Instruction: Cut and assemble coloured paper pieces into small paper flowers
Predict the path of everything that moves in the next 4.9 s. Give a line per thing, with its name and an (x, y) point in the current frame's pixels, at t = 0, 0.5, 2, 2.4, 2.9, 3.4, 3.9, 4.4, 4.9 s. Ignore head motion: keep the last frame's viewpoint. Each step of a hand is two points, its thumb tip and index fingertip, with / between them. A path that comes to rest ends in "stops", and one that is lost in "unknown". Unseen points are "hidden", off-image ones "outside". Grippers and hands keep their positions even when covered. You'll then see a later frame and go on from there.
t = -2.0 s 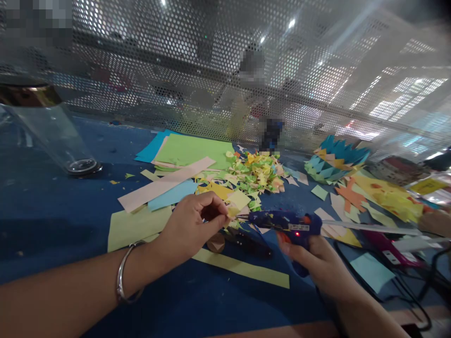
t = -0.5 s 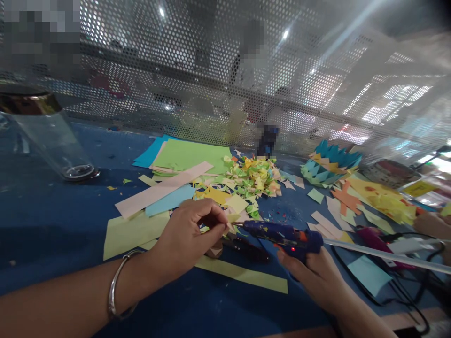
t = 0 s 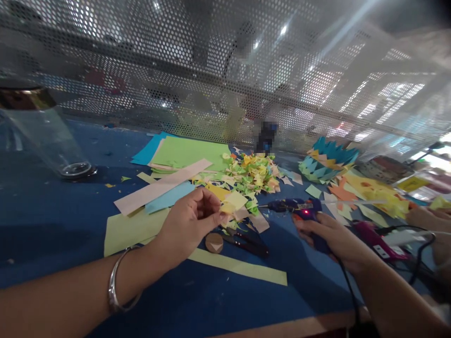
blue hot glue gun: (300, 207) (295, 207) (296, 218) stops
small yellow paper petal: (227, 210) (227, 210) (230, 218) (231, 218) (230, 219) (233, 218) (232, 211) (232, 217) (230, 217)
left hand: (229, 214)/(219, 209) (230, 216)/(219, 207) (230, 223)/(229, 216) (232, 223)/(228, 220) (232, 221)/(226, 223) (234, 220)/(229, 219) (231, 213)/(229, 210) (233, 217)/(230, 212) (235, 217)/(230, 214)
right hand: (292, 220)/(310, 238) (296, 210)/(312, 222) (236, 221)/(236, 223) (237, 221)/(236, 223) (235, 221)/(235, 222) (237, 219)/(239, 223) (240, 219)/(241, 220) (235, 223)/(236, 223) (229, 230)/(232, 221)

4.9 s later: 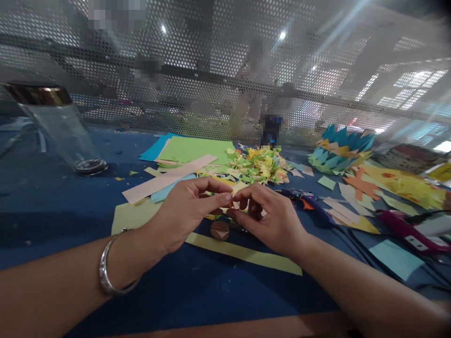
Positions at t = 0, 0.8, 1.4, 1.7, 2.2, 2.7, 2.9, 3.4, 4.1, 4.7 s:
small yellow paper petal: (233, 198) (234, 198) (234, 195) (234, 195) (230, 196) (227, 195) (227, 196) (228, 197) (222, 192) (216, 184)
left hand: (236, 195)/(232, 195) (237, 195)/(239, 192) (235, 195)/(230, 185) (236, 199)/(230, 185) (234, 198)/(229, 185) (233, 196)/(226, 187) (233, 195)/(226, 181) (231, 195)/(226, 186) (231, 197)/(224, 188) (223, 191)/(216, 187)
right hand: (232, 212)/(235, 204) (235, 208)/(239, 202) (236, 205)/(240, 201) (236, 205)/(240, 202) (236, 204)/(240, 200) (234, 208)/(239, 202) (235, 207)/(239, 201) (237, 204)/(240, 200) (255, 194)/(258, 197) (313, 212)/(320, 208)

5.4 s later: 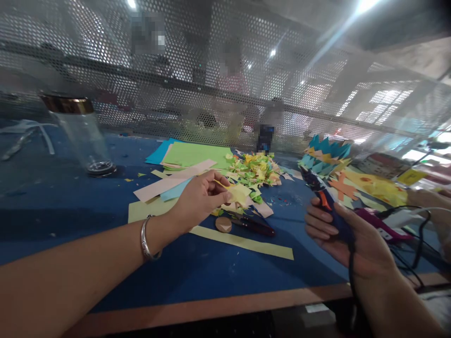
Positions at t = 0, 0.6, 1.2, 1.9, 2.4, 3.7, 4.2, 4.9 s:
blue hot glue gun: (323, 192) (307, 195) (290, 207) (290, 211) (292, 210) (299, 199) stops
small yellow paper petal: (225, 187) (230, 194) (230, 194) (231, 195) (231, 195) (237, 196) (236, 192) (237, 189)
left hand: (234, 196)/(229, 188) (236, 200)/(230, 193) (234, 204)/(233, 196) (234, 207)/(236, 199) (234, 208)/(236, 199) (235, 196)/(230, 195) (238, 196)/(233, 201) (238, 193)/(232, 201)
right hand: (329, 203)/(319, 205) (311, 209)/(303, 208) (283, 223)/(298, 242) (283, 226)/(287, 236) (284, 225)/(305, 248) (243, 199)/(250, 208) (240, 194)/(244, 204) (240, 192)/(242, 201)

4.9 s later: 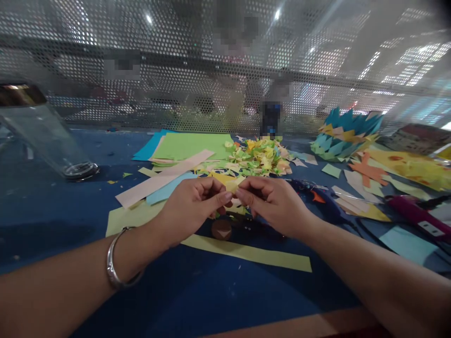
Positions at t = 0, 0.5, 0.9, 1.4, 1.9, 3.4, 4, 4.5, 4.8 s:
small yellow paper petal: (233, 188) (256, 178) (265, 154) (277, 143) (274, 151) (236, 237) (234, 237) (236, 238) (240, 216)
dark red thread snips: (258, 228) (258, 228) (258, 228) (258, 228) (258, 228) (237, 221) (259, 221) (261, 220) (259, 217)
left hand: (235, 194)/(227, 203) (222, 199)/(222, 202) (237, 200)/(239, 187) (236, 154)/(233, 159) (242, 179)/(243, 177) (227, 235)/(228, 226) (175, 179)/(178, 179) (174, 197)/(181, 181) (168, 199)/(163, 194)
right hand: (237, 192)/(241, 203) (259, 180)/(268, 189) (268, 161)/(272, 171) (284, 149)/(281, 162) (279, 151)/(282, 165) (245, 241)/(261, 245) (243, 236)/(243, 237) (242, 233)/(242, 237) (247, 227)/(248, 230)

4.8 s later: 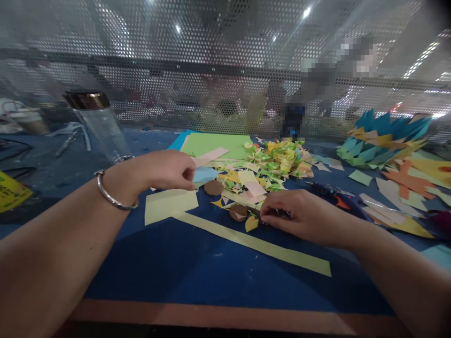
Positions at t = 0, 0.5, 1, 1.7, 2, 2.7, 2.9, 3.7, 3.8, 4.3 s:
dark red thread snips: (276, 213) (275, 218) (282, 210) (276, 207) (264, 197) (266, 184) (264, 183) (289, 181) (286, 181) (271, 184)
pale yellow paper sheet: (171, 205) (167, 205) (193, 195) (205, 193) (205, 193) (241, 214) (236, 209) (225, 197) (226, 197) (226, 193)
left hand: (194, 188)/(189, 184) (186, 199)/(175, 187) (195, 182)/(188, 181) (229, 177)/(227, 180) (229, 184)/(228, 182) (261, 205)/(258, 199) (255, 201)/(253, 197) (248, 185)/(246, 177) (248, 184)/(246, 178) (245, 179)/(244, 175)
right hand: (265, 219)/(265, 222) (276, 227)/(276, 222) (277, 216)/(278, 217) (270, 213)/(271, 212) (267, 207)/(260, 195) (261, 196)/(259, 170) (261, 194)/(258, 168) (284, 168)/(284, 175) (283, 165)/(278, 182) (264, 184)/(263, 185)

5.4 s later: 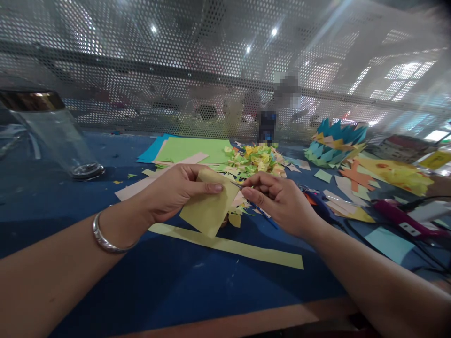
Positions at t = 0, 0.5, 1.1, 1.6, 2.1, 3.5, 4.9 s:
pale yellow paper sheet: (209, 204) (209, 205) (210, 211) (210, 213) (211, 217) (215, 222) (222, 224)
left hand: (227, 189)/(225, 184) (228, 185)/(225, 185) (231, 190)/(227, 190) (234, 192)/(228, 193) (235, 193)/(230, 195) (238, 196)/(232, 201) (241, 198)/(237, 203)
right hand: (242, 192)/(243, 195) (242, 192)/(244, 195) (240, 194)/(244, 197) (240, 195)/(244, 198) (240, 196)/(246, 200) (239, 199)/(246, 202) (240, 201)/(246, 203)

